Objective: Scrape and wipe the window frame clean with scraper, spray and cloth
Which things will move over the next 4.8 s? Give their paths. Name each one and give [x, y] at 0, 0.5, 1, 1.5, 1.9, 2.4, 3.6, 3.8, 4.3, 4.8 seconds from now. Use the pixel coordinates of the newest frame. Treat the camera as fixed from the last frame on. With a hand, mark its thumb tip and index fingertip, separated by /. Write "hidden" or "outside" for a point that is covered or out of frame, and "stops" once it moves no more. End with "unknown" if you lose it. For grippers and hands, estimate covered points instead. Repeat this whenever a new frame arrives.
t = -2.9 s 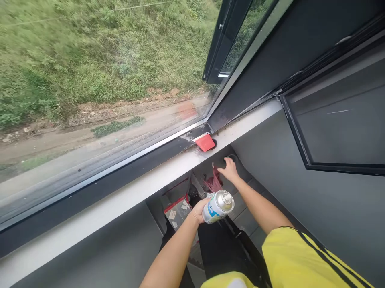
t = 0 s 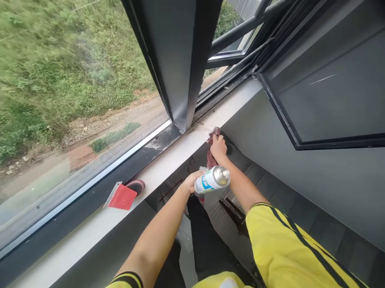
white and blue spray can: [212, 180] [213, 186] [193, 198] [159, 197] [182, 173] [181, 190] [173, 185] [170, 188] [177, 185] [175, 189]
maroon cloth: [212, 150] [218, 166] [194, 161] [163, 177] [178, 147] [162, 150] [160, 148] [173, 162] [181, 157] [174, 159]
small grey-white rag: [203, 170] [202, 180] [184, 186] hidden hidden hidden hidden hidden hidden hidden
left hand: [205, 172]/[208, 172] [208, 181]/[211, 182] [188, 188]/[189, 187] [159, 185]/[164, 188] [178, 170]/[184, 170] [175, 181]/[178, 180] [171, 181]/[175, 181] [171, 184]/[173, 184] [175, 181]/[179, 182] [172, 185]/[176, 187]
right hand: [209, 140]/[209, 135] [224, 154]/[222, 156] [200, 150]/[198, 146] [140, 169]/[130, 166] [177, 136]/[171, 129] [152, 154]/[149, 150] [159, 147]/[159, 144] [162, 142]/[161, 140] [174, 135]/[168, 130] unknown

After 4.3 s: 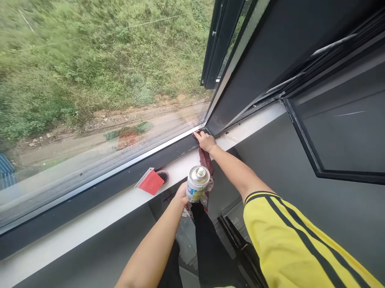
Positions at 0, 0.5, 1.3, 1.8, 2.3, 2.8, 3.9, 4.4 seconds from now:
white and blue spray can: [198, 183] [197, 186] [196, 193] [198, 196] [200, 197] [193, 201] [176, 201] [179, 206]
maroon cloth: [205, 158] [199, 159] [188, 159] [191, 160] [192, 168] [187, 176] [182, 173] [186, 179]
left hand: [196, 180]/[200, 180] [194, 182]/[198, 184] [194, 187]/[201, 186] [195, 188]/[199, 187] [195, 189]/[199, 189] [190, 189]/[193, 189] [173, 189]/[176, 190] [176, 187]/[180, 188]

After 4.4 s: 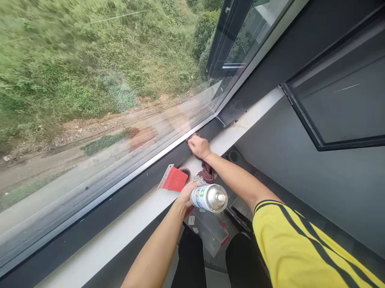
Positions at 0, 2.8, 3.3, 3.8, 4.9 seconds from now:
maroon cloth: [206, 170] [215, 150] [215, 154] stops
small grey-white rag: [199, 181] [202, 168] [203, 171] stops
left hand: [202, 179]/[204, 180] [202, 170]/[205, 174] [205, 172]/[204, 173] [205, 172]/[208, 169] [205, 173]/[205, 172]
right hand: [193, 138]/[192, 140] [227, 127]/[225, 127] [225, 125]/[223, 127] [225, 131]/[222, 132] [221, 121]/[219, 122]

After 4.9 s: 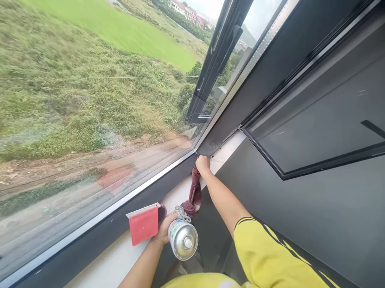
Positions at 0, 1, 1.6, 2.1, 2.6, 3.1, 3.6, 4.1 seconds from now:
white and blue spray can: [183, 238] [247, 247] [232, 223] [183, 204] [187, 202] stops
maroon cloth: [194, 194] [248, 217] [207, 230] [214, 233] [223, 236] [237, 220] [262, 237] [254, 239]
small grey-white rag: [182, 213] [221, 206] [213, 242] [222, 234] [232, 225] [238, 224] [299, 242] [265, 257]
left hand: [183, 214]/[184, 214] [224, 212]/[230, 213] [215, 234]/[215, 233] [211, 240]/[211, 237] [233, 214]/[232, 220] [255, 233]/[261, 214] [246, 242]/[244, 239] [260, 242]/[267, 241]
right hand: [200, 159]/[198, 160] [263, 225]/[252, 211] [208, 214]/[218, 193] [178, 210]/[185, 187] [231, 227]/[232, 220] [232, 227]/[236, 214] [306, 233]/[304, 229] [262, 247]/[258, 238]

